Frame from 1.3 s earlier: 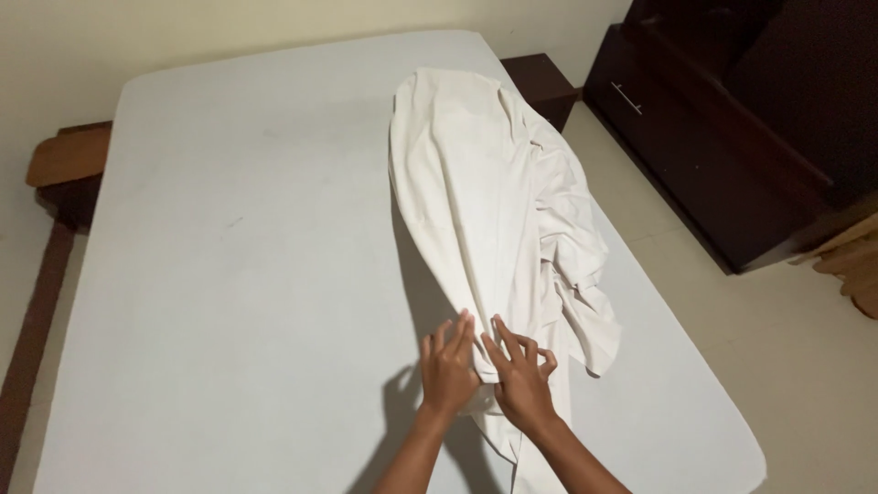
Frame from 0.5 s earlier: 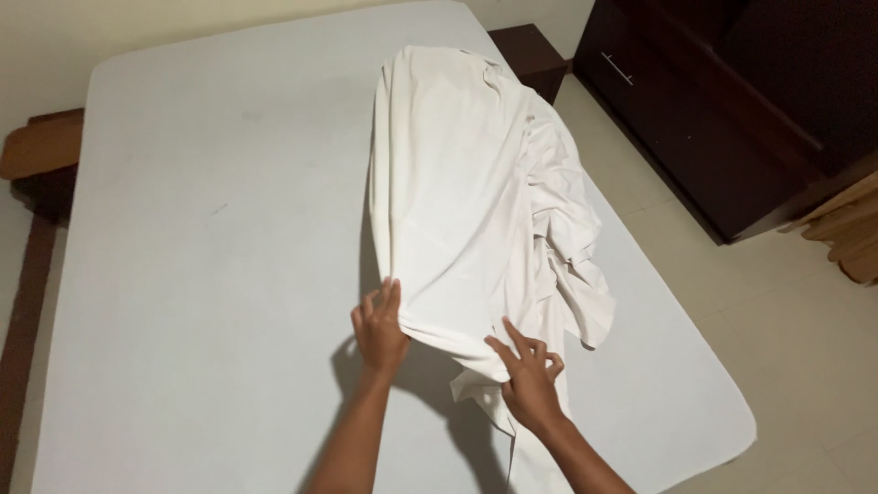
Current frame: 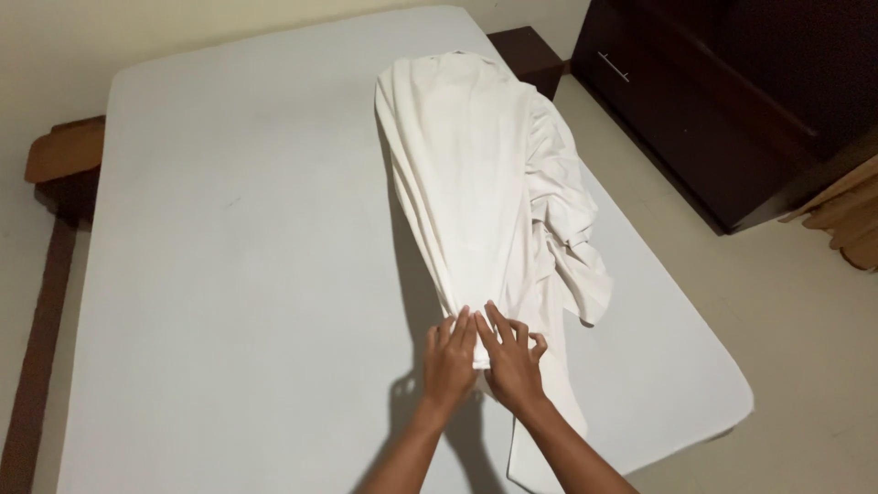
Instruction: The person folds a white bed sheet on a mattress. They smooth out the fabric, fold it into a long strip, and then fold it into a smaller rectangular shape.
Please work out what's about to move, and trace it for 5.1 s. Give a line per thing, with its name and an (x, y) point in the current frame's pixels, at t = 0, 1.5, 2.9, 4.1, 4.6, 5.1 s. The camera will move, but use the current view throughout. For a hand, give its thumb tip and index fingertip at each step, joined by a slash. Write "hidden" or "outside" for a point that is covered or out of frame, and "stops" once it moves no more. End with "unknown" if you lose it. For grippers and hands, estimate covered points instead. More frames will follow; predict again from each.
white bed sheet: (486, 200) (438, 266) (391, 321) (395, 301) (397, 305) (386, 291)
left hand: (473, 354)/(474, 315) (307, 446)/(318, 407) (230, 453)/(233, 422) (305, 440)/(289, 404) (242, 445)/(241, 407) outside/(157, 455)
right hand: (503, 365)/(478, 317) (393, 476)/(382, 415) outside outside/(310, 460) outside/(299, 456) outside/(230, 474)

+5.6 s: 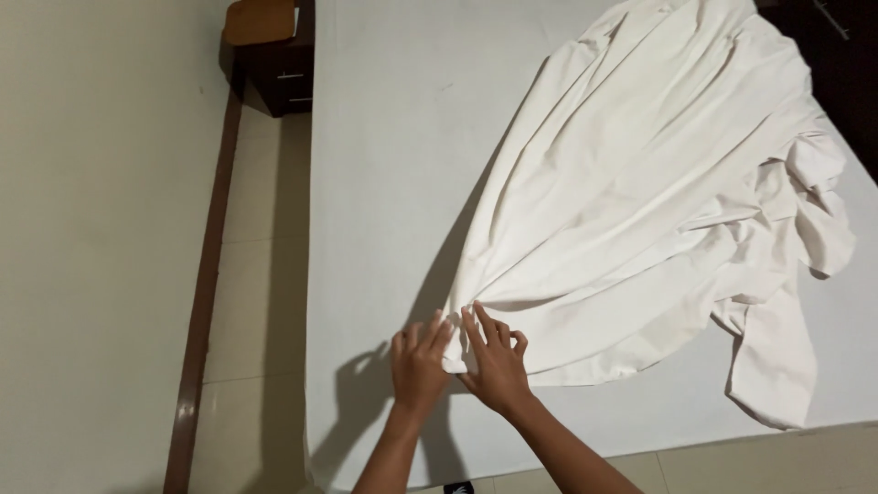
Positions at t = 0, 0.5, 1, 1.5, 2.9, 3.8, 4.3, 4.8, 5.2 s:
white bed sheet: (656, 195) (618, 207) (601, 215) (631, 211) (657, 189) (621, 200) (620, 195) (622, 199) (625, 205)
left hand: (446, 347)/(446, 321) (470, 357)/(463, 329) (417, 329)/(417, 300) (484, 360)/(503, 327) (450, 291)/(454, 257) (325, 332)/(323, 296) (385, 339)/(393, 304) (413, 333)/(424, 307) (412, 320)/(429, 297)
right hand: (460, 373)/(463, 308) (491, 389)/(469, 346) (504, 416)/(493, 373) (499, 394)/(508, 323) (570, 342)/(545, 296) (444, 350)/(416, 310) (410, 366)/(401, 304) (470, 393)/(448, 343) (527, 420)/(508, 366)

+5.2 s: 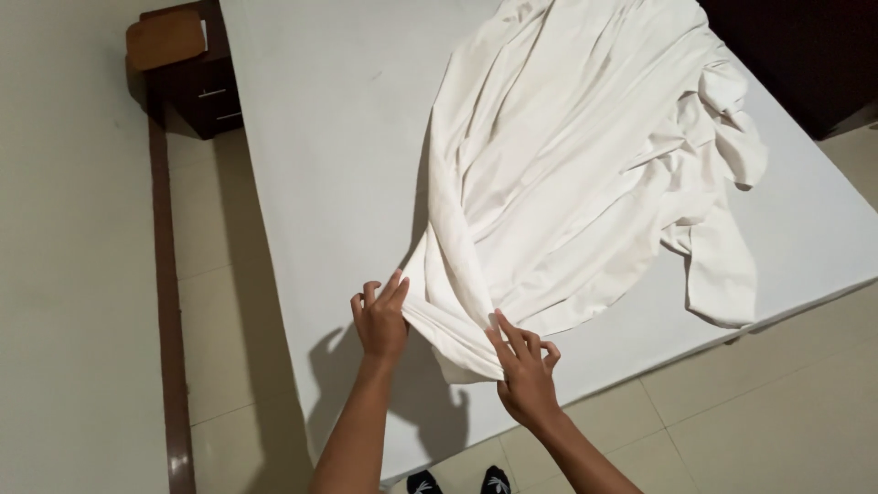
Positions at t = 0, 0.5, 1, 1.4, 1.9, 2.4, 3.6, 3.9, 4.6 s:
white bed sheet: (576, 159) (606, 152) (585, 154) (601, 158) (536, 174) (477, 199) (501, 163) stops
left hand: (393, 305)/(405, 280) (478, 323)/(481, 298) (416, 302)/(419, 278) (356, 330)/(378, 303) (278, 400)/(290, 367) (253, 442)/(257, 400) (427, 407)/(427, 365) (523, 381)/(529, 342) (624, 321)/(629, 283)
right hand: (516, 374)/(489, 328) (501, 348)/(488, 292) (490, 353)/(462, 306) (461, 358)/(428, 322) (381, 401)/(346, 370) (332, 439)/(313, 393) (564, 425)/(584, 368) (681, 426)/(708, 373) (830, 373)/(854, 326)

